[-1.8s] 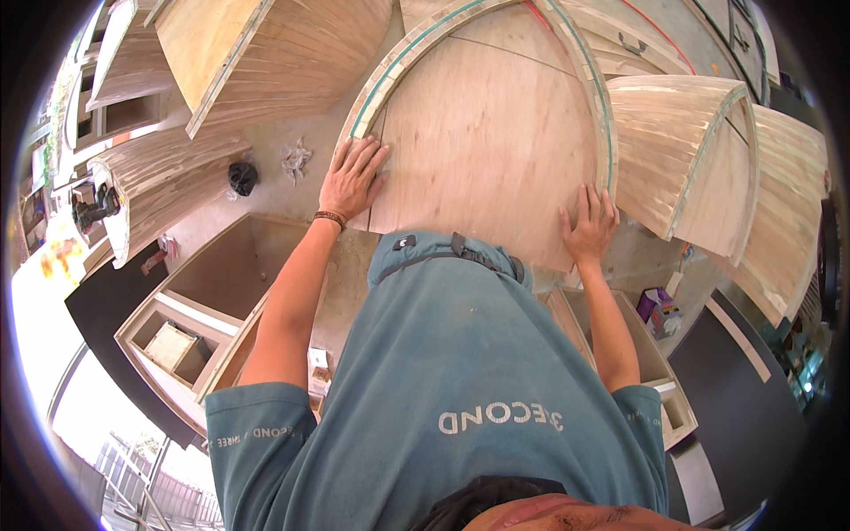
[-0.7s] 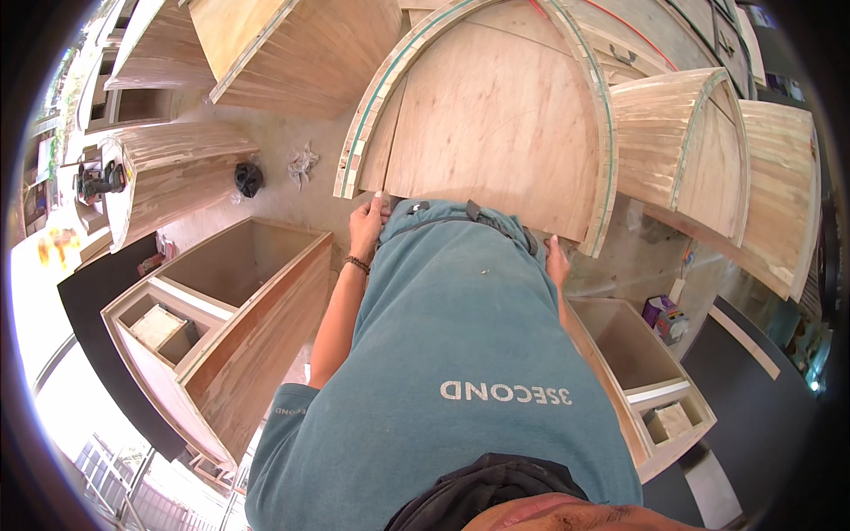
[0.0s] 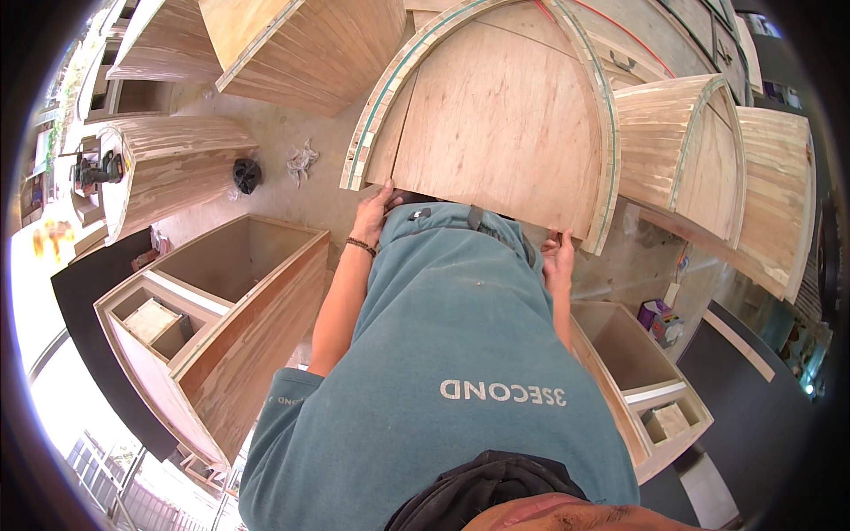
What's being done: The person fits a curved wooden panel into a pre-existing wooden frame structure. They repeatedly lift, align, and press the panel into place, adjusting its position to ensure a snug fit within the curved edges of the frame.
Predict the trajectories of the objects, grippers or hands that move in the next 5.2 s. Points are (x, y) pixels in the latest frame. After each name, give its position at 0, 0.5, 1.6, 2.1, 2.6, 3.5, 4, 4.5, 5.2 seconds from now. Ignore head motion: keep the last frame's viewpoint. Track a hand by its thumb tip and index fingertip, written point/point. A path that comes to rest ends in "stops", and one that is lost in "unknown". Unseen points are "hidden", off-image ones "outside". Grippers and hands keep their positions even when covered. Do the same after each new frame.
curved plywood panel: (494, 117) (492, 116) (493, 116) (497, 115) (499, 118) (497, 117) (501, 119) (508, 128) (503, 130)
left hand: (390, 181)/(397, 187) (389, 177)/(398, 182) (409, 167)/(414, 160) (409, 167)/(415, 162) (406, 175)/(411, 178) (395, 184)/(397, 186) (392, 184)/(395, 186) (387, 183)/(391, 186) (384, 181)/(385, 184)
right hand: (570, 229)/(560, 226) (575, 215)/(555, 208) unknown

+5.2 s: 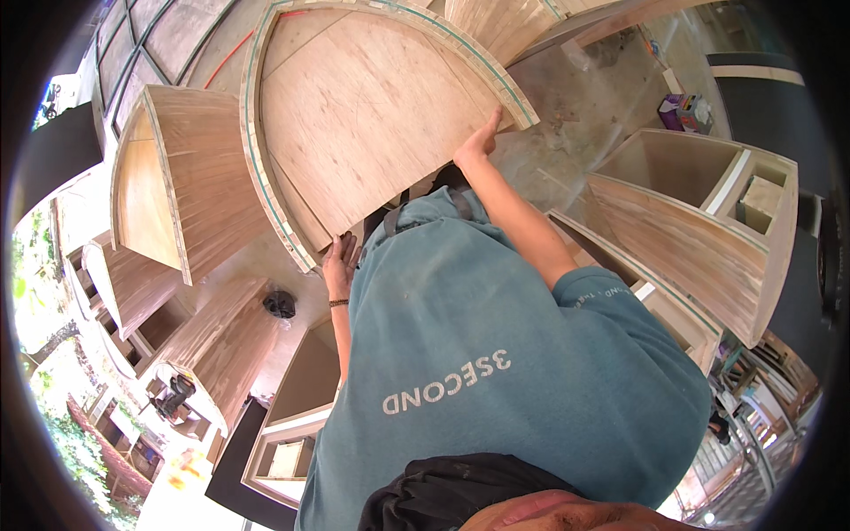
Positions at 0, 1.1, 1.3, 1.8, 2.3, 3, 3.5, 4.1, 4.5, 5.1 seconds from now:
left hand: (335, 237)/(343, 235) (310, 225)/(323, 209) (311, 223)/(321, 208) (315, 220)/(324, 208) stops
right hand: (501, 107)/(479, 115) (464, 116)/(458, 115) stops

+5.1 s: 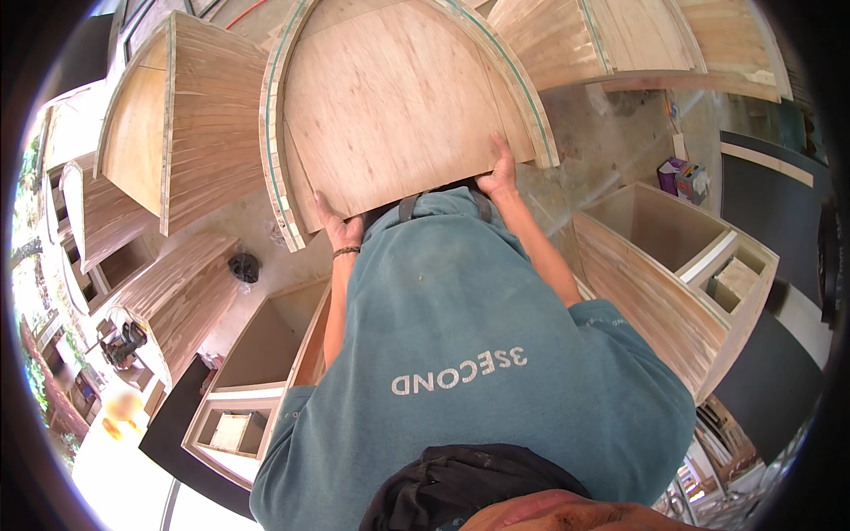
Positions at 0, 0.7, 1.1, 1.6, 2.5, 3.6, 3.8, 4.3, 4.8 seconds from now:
left hand: (313, 193)/(327, 185) (324, 187)/(332, 179) (329, 182)/(335, 174) (331, 180)/(337, 171) (331, 178)/(338, 169) (351, 204)/(355, 198) (341, 219)/(339, 217) (339, 225)/(311, 224) (335, 221)/(310, 225)
right hand: (494, 134)/(485, 129) (499, 132)/(491, 127) (503, 127)/(492, 124) (508, 126)/(498, 125) (509, 132)/(495, 135) (494, 137)/(483, 146) stops

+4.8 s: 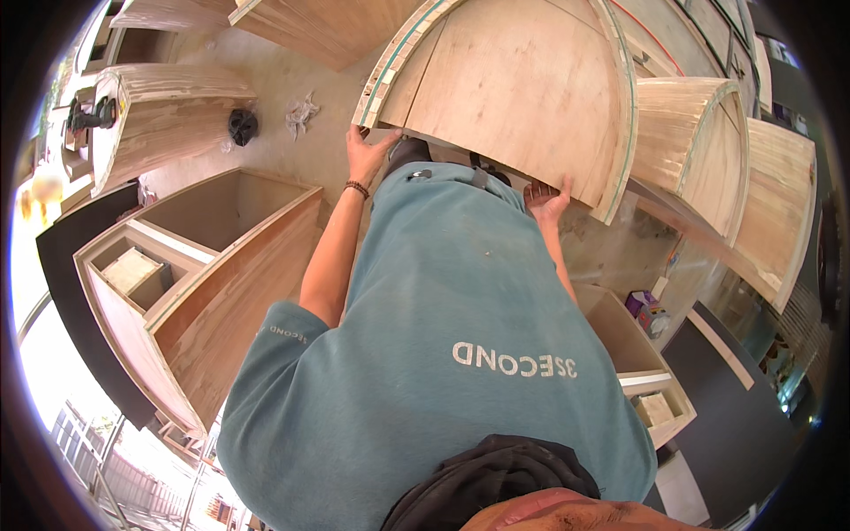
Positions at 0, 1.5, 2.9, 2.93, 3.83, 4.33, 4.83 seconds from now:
curved plywood panel: (510, 85) (518, 78) (528, 83) stops
left hand: (400, 133)/(367, 119) (403, 134)/(419, 88) stops
right hand: (570, 175)/(550, 173) (573, 192)/(556, 191) (586, 172)/(574, 161) stops

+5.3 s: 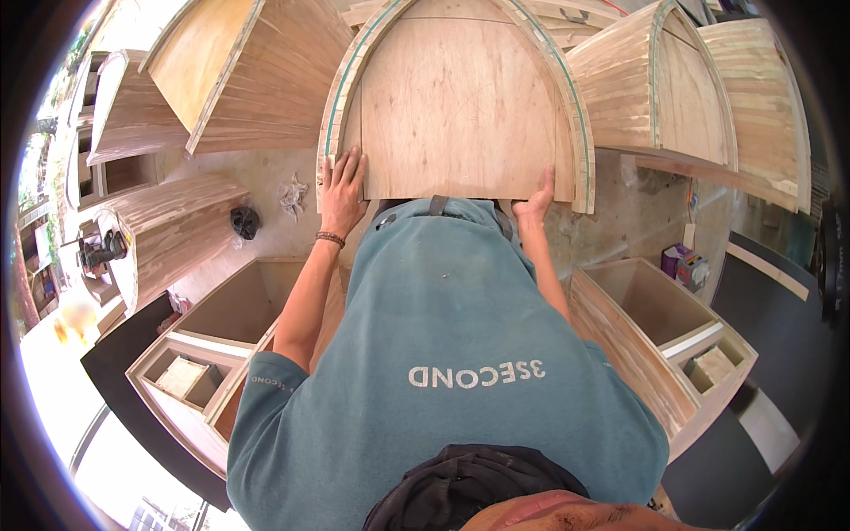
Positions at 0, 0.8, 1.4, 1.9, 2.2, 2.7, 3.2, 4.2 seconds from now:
left hand: (361, 199)/(365, 156) (360, 195)/(366, 155) (364, 193)/(366, 154) (383, 203)/(381, 154) (404, 194)/(415, 146) (392, 191)/(415, 150) (376, 185)/(409, 153) (381, 189)/(411, 154)
right hand: (551, 168)/(541, 161) (552, 169)/(542, 162) (552, 169)/(540, 167) (542, 192)/(533, 193) stops

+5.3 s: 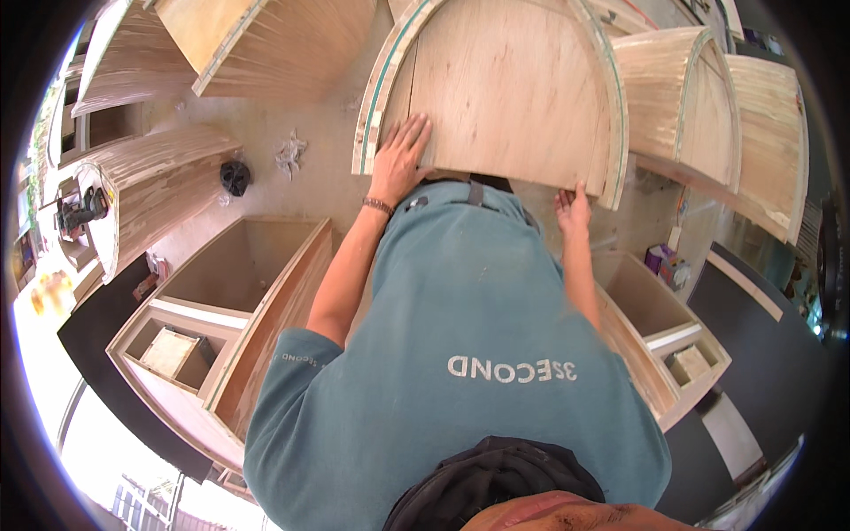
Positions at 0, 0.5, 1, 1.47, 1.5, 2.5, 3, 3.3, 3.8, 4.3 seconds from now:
curved plywood panel: (503, 82) (500, 99) (500, 111) (509, 99) (510, 98) (511, 98) (511, 93) (508, 94) (501, 91) (510, 92)
left hand: (431, 170)/(432, 121) (400, 169)/(412, 125) (404, 169)/(419, 133) (403, 167)/(418, 130) (402, 167)/(417, 130) (398, 166)/(414, 131) stops
right hand: (579, 181)/(570, 185) (525, 180)/(520, 185) (495, 192)/(489, 193) (501, 165)/(510, 173) (502, 165)/(512, 173) (508, 167)/(519, 173) (558, 176)/(558, 180) stops

